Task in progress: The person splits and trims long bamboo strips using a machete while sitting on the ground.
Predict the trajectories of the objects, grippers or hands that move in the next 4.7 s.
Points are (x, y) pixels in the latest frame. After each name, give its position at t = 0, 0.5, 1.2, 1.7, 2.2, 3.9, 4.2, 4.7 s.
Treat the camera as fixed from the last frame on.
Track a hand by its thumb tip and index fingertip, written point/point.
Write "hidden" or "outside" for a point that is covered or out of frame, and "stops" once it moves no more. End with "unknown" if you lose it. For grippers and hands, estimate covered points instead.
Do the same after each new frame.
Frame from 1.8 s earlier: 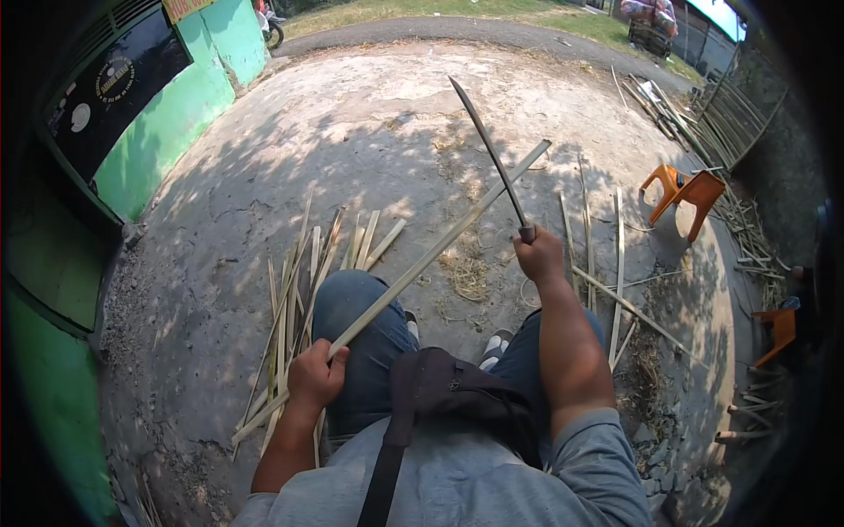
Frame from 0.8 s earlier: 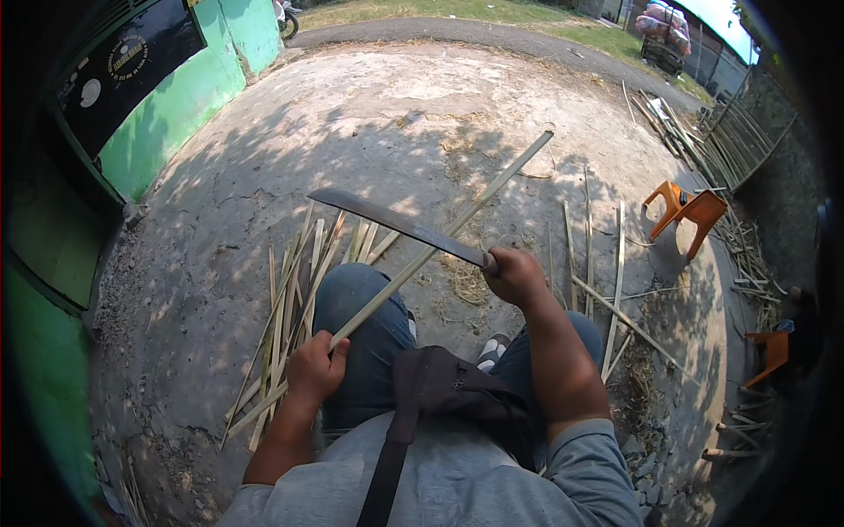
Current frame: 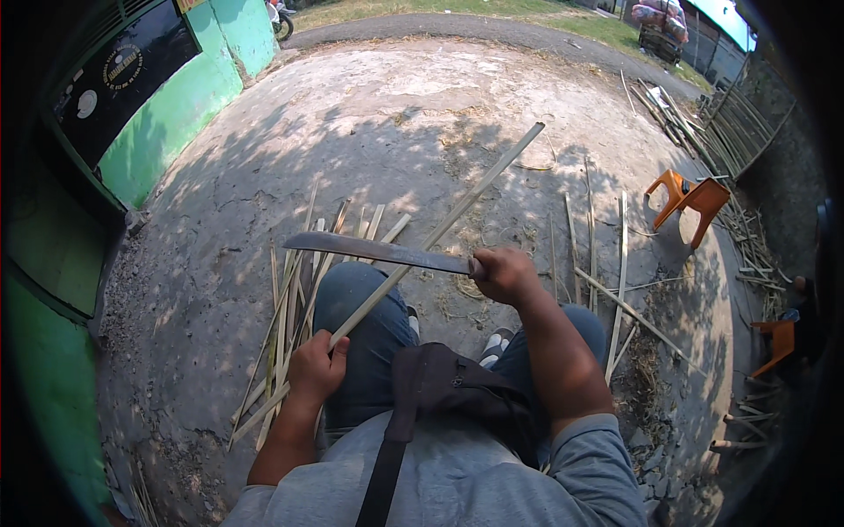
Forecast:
machete: (389, 253) (462, 175) (404, 240) (422, 204) (419, 206) (402, 227) (400, 227) (397, 234)
right hand: (477, 262)/(486, 262) (503, 246)/(510, 245) (490, 251)/(498, 255) (491, 249)/(497, 253) (490, 251)/(498, 252) (487, 251)/(494, 255) (480, 256)/(486, 258) (480, 258)/(484, 260)

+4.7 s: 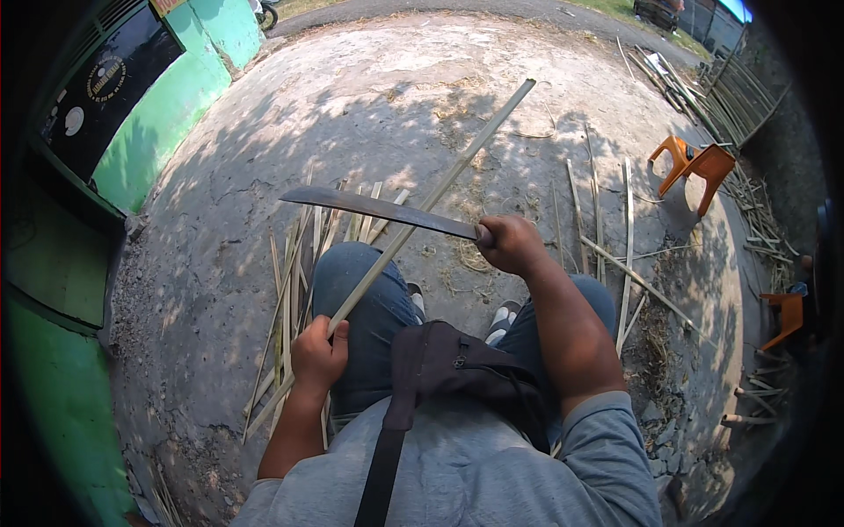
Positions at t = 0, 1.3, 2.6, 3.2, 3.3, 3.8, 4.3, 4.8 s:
machete: (392, 211) (386, 227) (423, 187) (391, 217) (434, 162) (392, 241) (563, 141) (543, 113)
narrow bamboo strip: (388, 254) (386, 262) (393, 256) (393, 257) (391, 259) (387, 273) (381, 282) (277, 228)
left hand: (348, 318)/(332, 333) (348, 320)/(333, 335) (349, 322)/(333, 334) (349, 322)/(333, 334) (350, 320)/(334, 333) (351, 320)/(334, 334) (347, 322)/(335, 331) (268, 312)/(261, 320)
right hand: (480, 231)/(485, 232) (479, 232)/(487, 233) (504, 218)/(513, 219) (481, 230)/(491, 232) (499, 217)/(506, 219) (485, 234)/(494, 235) (545, 196)/(550, 205) (539, 193)/(545, 200)

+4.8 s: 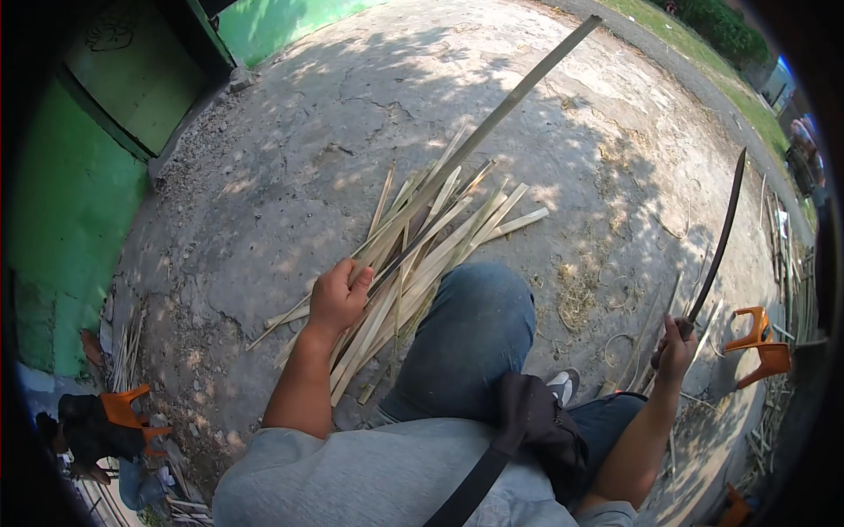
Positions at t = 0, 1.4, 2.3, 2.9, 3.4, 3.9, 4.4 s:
machete: (719, 253) outside outside outside (564, 499) (681, 486) (698, 502)
wide bamboo strip: (691, 423) (691, 423) (691, 423) (705, 446) (713, 450) (698, 462) (684, 468)
left hand: (375, 272)/(358, 270) (374, 274)/(375, 281) (341, 342)/(334, 336) (349, 338)/(341, 332) (369, 314)/(366, 323) (401, 248)/(401, 255) (434, 269)/(432, 270)
right hand: (673, 314)/(672, 322) (616, 469)/(612, 475) (586, 469)/(588, 473) (581, 464)/(578, 466) (585, 478)/(583, 482) (652, 492)/(648, 494) (654, 525)/(650, 525)

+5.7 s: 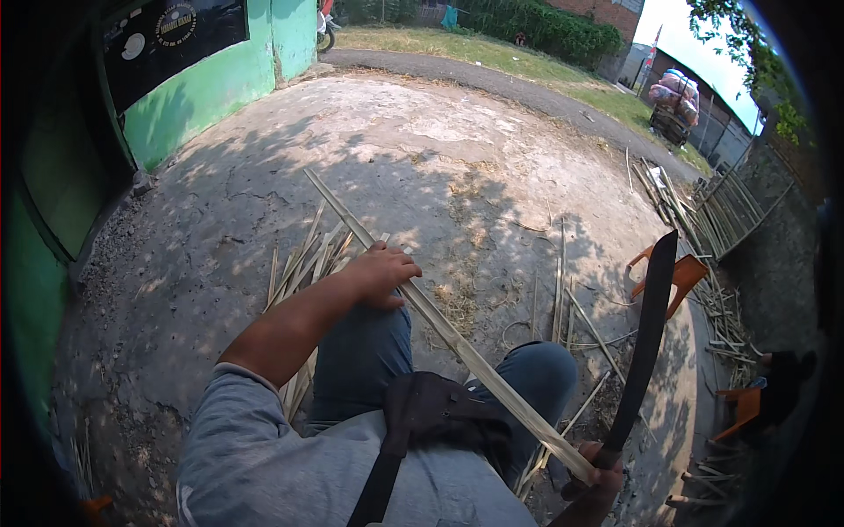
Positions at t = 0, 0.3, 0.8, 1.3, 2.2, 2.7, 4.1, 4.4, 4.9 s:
machete: (642, 366) (659, 365) (690, 304) (376, 269) (411, 242) (443, 225) (409, 254) (390, 271) (397, 273)
wide bamboo strip: (448, 335) (432, 316) (361, 237) (363, 258) (373, 278) (374, 279) stops
left hand: (402, 296)/(416, 270) (399, 272)/(389, 262) (335, 297)/(317, 296) (368, 294)/(343, 294) (372, 291)/(350, 294) stops
right hand: (596, 472)/(586, 463) (627, 457)/(616, 448) (615, 384)/(620, 389) (446, 313)/(460, 306) (463, 291)/(471, 295) (481, 280)/(488, 288) (472, 294)/(476, 298) (461, 303)/(466, 304) (472, 298)/(477, 301)

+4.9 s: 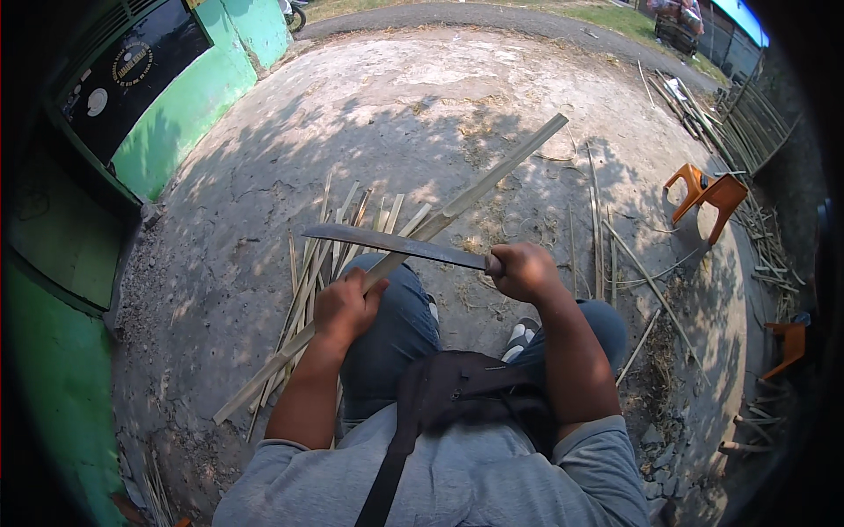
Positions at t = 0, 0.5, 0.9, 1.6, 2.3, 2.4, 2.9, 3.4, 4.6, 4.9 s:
machete: (407, 246) (415, 220) (467, 170) (449, 185) (420, 214) (402, 244) (415, 220) (471, 160) (412, 236) (390, 263)
wide bamboo strip: (390, 260) (390, 256) (391, 256) (392, 254) (394, 250) (395, 248) (395, 247) (398, 235) (392, 236) (399, 242)
right hand: (497, 259)/(503, 262) (498, 256)/(505, 255) (518, 236)/(525, 239) (515, 243)/(520, 247) (499, 257)/(506, 257) (493, 260)/(500, 259) (498, 261)/(504, 259) (519, 237)/(527, 241) (500, 256)/(504, 256) (481, 269)/(488, 268)

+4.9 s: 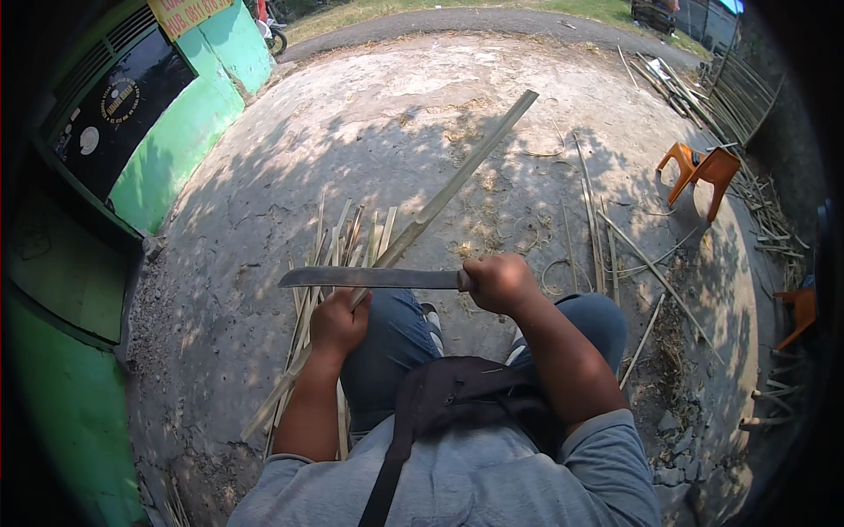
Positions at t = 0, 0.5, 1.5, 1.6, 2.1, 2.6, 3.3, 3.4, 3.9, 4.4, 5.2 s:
machete: (381, 278) (422, 200) (388, 267) (393, 263) (428, 194) (404, 225) (402, 223) (402, 223) (398, 229) stops
right hand: (471, 274)/(477, 273) (490, 253)/(499, 251) (477, 274)/(483, 271) (483, 270)/(489, 267) (490, 257)/(499, 252) (482, 269)/(488, 260) (478, 272)/(484, 261) (477, 272)/(485, 261) (478, 262)/(483, 260) (482, 267)/(483, 265) (485, 258)/(489, 257)

